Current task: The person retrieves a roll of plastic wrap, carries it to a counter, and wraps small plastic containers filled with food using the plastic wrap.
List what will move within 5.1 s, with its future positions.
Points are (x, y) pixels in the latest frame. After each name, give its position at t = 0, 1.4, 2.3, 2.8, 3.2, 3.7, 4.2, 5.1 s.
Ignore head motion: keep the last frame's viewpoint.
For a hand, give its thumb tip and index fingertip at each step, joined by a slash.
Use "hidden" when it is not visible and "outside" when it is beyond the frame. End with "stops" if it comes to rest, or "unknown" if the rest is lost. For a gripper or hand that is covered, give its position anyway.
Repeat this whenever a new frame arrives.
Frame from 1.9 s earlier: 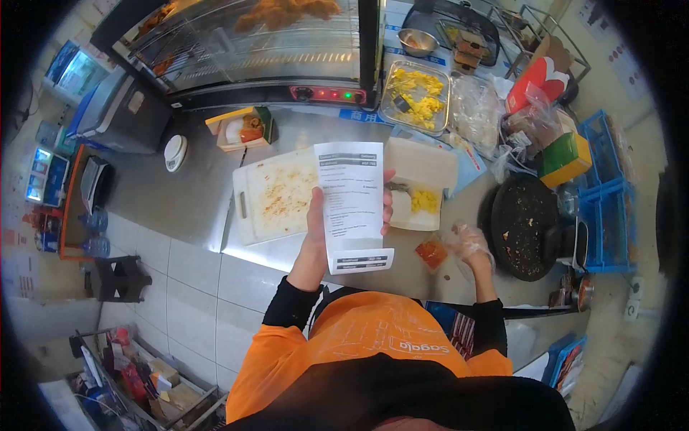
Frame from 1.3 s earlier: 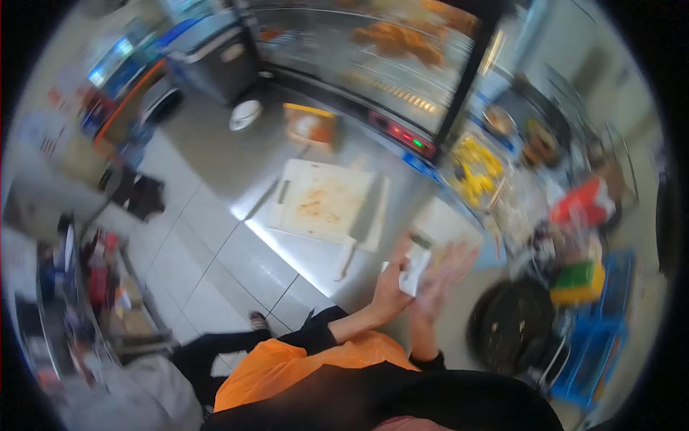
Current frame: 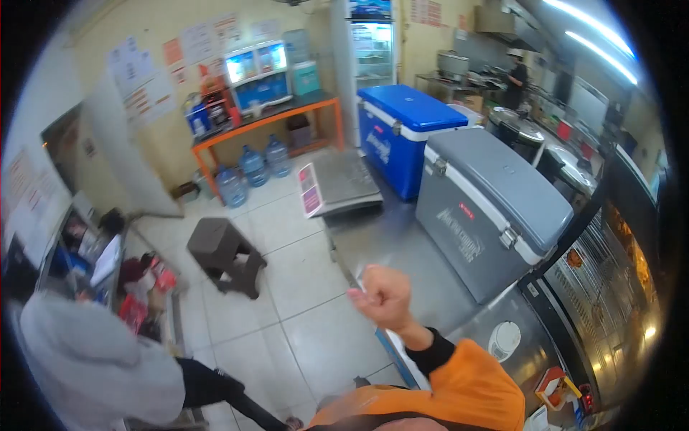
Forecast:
left hand: (274, 396)/(269, 394) (281, 149)/(281, 152) (381, 117)/(380, 120) (466, 102)/(467, 103) (490, 124)/(488, 126) (551, 139)/(550, 140) (563, 150)/(562, 150) (595, 154)/(593, 154)
right hand: (355, 287)/(375, 300) (318, 78)/(316, 79) (411, 82)/(413, 85) (473, 100)/(473, 101) (525, 115)/(525, 117) (551, 165)/(551, 166) (597, 160)/(597, 161) (611, 161)/(611, 162)

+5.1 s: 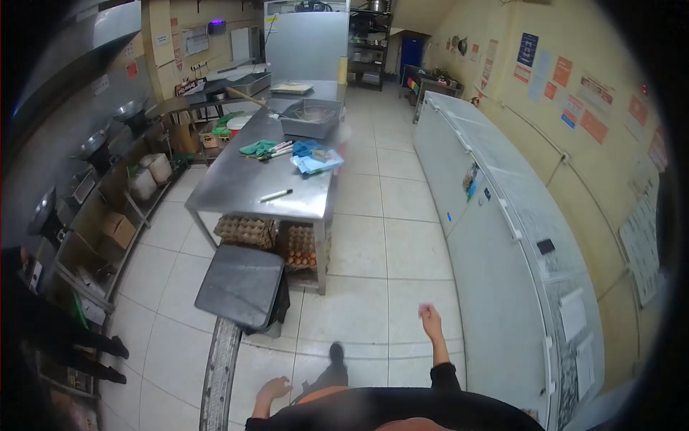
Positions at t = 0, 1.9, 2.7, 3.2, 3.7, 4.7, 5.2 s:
yellow roll of plastic wrap: (342, 71) (343, 67) (347, 93) (366, 166) (350, 297) hidden hidden
left hand: (292, 385)/(287, 379) (373, 136)/(372, 139) (401, 124)/(400, 124) (414, 142)/(422, 133) (403, 282)/(401, 278) unknown
right hand: (423, 310)/(422, 308) (342, 58)/(342, 54) (353, 62)/(351, 59) (339, 117)/(340, 123) (275, 263)/(279, 270) unknown

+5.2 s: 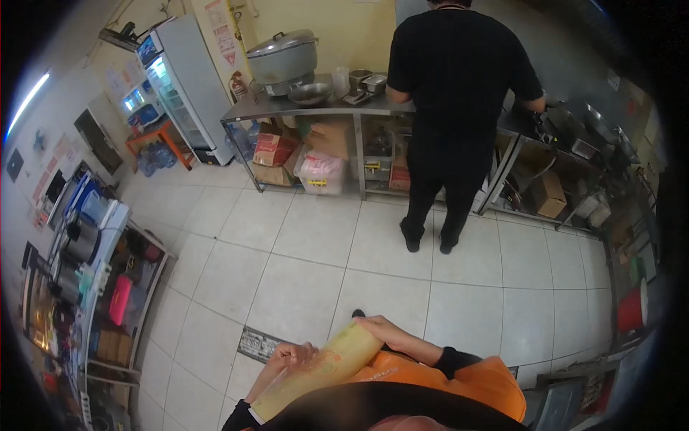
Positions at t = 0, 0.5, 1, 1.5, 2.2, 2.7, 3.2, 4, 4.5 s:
yellow roll of plastic wrap: (321, 369) (292, 190) (299, 122) (334, 87) (345, 77) (357, 77) (357, 77) (340, 81) (342, 81)
small plastic container of brown food: hidden hidden hidden (429, 73) (429, 73) (434, 79) (411, 80) (391, 97) (391, 97)
left hand: (295, 352)/(295, 357) (281, 158)/(278, 168) (294, 107)/(292, 111) (326, 85)/(330, 88) (334, 73)/(340, 76) (349, 73)/(347, 76) (352, 73)/(348, 77) (335, 78)/(332, 81) (337, 78)/(335, 81)
right hand: (355, 318)/(350, 329) (323, 175)/(321, 189) (330, 123)/(327, 131) (365, 96)/(365, 98) (388, 90)/(392, 90) (429, 81)/(443, 81) (406, 82)/(418, 79) (364, 96)/(361, 101) (363, 87)/(365, 92)

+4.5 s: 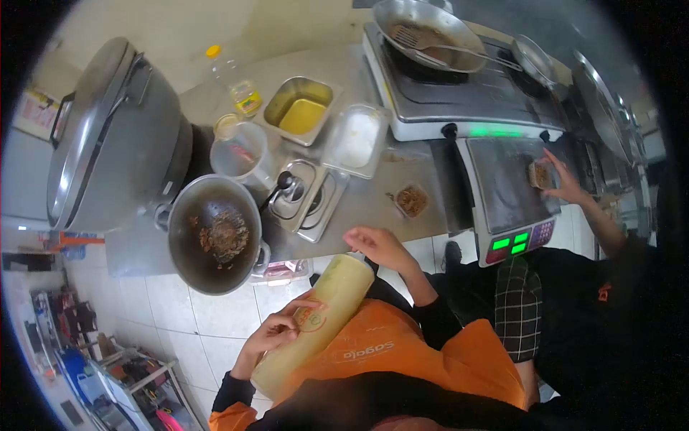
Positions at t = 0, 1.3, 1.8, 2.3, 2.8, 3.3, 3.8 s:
yellow roll of plastic wrap: (314, 323) (401, 239) (401, 244) (402, 244) (402, 240) stops
steel pan of white powder: (355, 140) (355, 140) (355, 140) (355, 140) (354, 116) (351, 97) (351, 97)
left hand: (299, 337)/(296, 340) (383, 209)/(377, 221) (402, 227)/(393, 232) (388, 210)/(383, 208) (352, 141)/(359, 134) (422, 208)/(418, 174) (412, 208)/(410, 159)
right hand: (353, 237)/(354, 234) (436, 240)/(458, 222) (433, 249)/(436, 246) (445, 251)/(448, 250) (444, 249)/(446, 245) (444, 239)/(447, 239) (442, 245)/(446, 242)

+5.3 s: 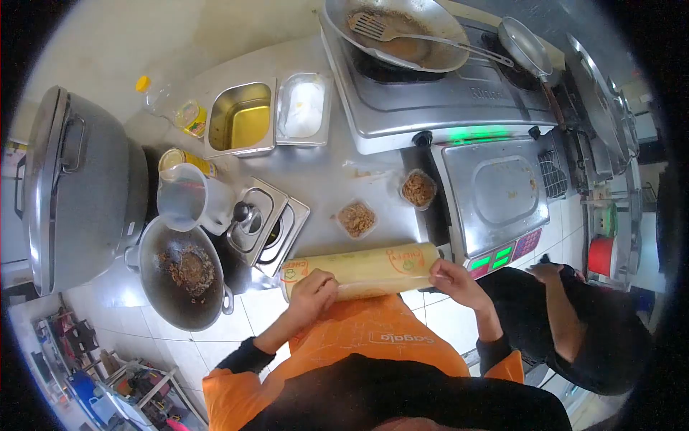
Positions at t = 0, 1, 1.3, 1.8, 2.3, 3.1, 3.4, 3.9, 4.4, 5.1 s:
yellow roll of plastic wrap: (362, 273) (369, 275) (365, 267) (364, 258) stops
small plastic container of brown food: (356, 219) (356, 219) (356, 219) (356, 219) (354, 212) (359, 217) (362, 219) (365, 219) (369, 228) (374, 243)
left hand: (337, 288)/(334, 286) (317, 206)/(313, 214) (306, 188)/(307, 193) (326, 203)/(322, 202) (329, 204)/(323, 206) (333, 202)/(339, 208) (335, 208)/(342, 212) (343, 212)/(348, 221) (346, 221)/(351, 220) (350, 231)/(355, 239)
right hand: (431, 278)/(434, 278) (408, 187)/(413, 189) (386, 187)/(389, 183) (376, 204)/(366, 182) (373, 217)/(362, 185) (367, 193)/(363, 198) (368, 194)/(364, 201) (372, 195)/(371, 198) (379, 202)/(375, 208) (383, 211)/(380, 229)

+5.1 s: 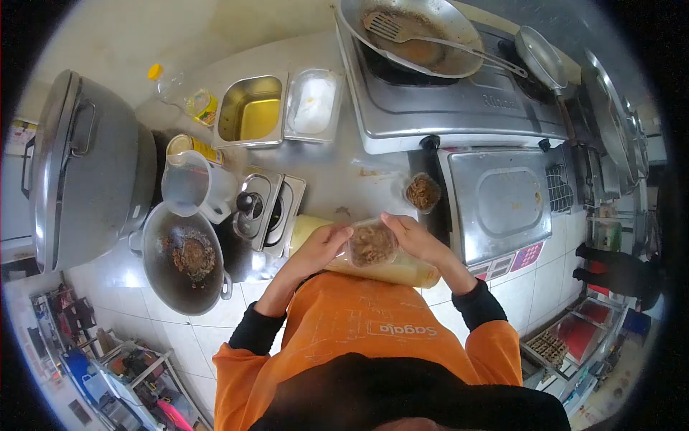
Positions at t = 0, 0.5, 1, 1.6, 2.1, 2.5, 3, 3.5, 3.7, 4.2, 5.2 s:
small plastic container of brown food: (372, 244) (377, 256) (387, 255) (382, 263) (380, 270) (381, 265) (386, 271) (381, 289) (373, 303) (367, 304) (355, 307)
left hand: (350, 230)/(354, 238) (359, 264)/(363, 228) (314, 256)/(314, 249) (356, 287)/(351, 236) (362, 291)/(367, 247) (364, 290)/(365, 242) (357, 294)/(346, 261) (339, 295)/(359, 273) (313, 302)/(350, 274) (357, 320)/(354, 269) (334, 284)/(345, 276)
right hand: (383, 213)/(381, 230) (397, 231)/(392, 250) (400, 233)/(392, 236) (404, 232)/(397, 230) (396, 253)/(390, 253) (384, 292)/(389, 231) (384, 293)/(393, 240) (375, 319)/(388, 260) (372, 329)/(383, 273) (365, 327)/(380, 279) (345, 280)/(342, 276)

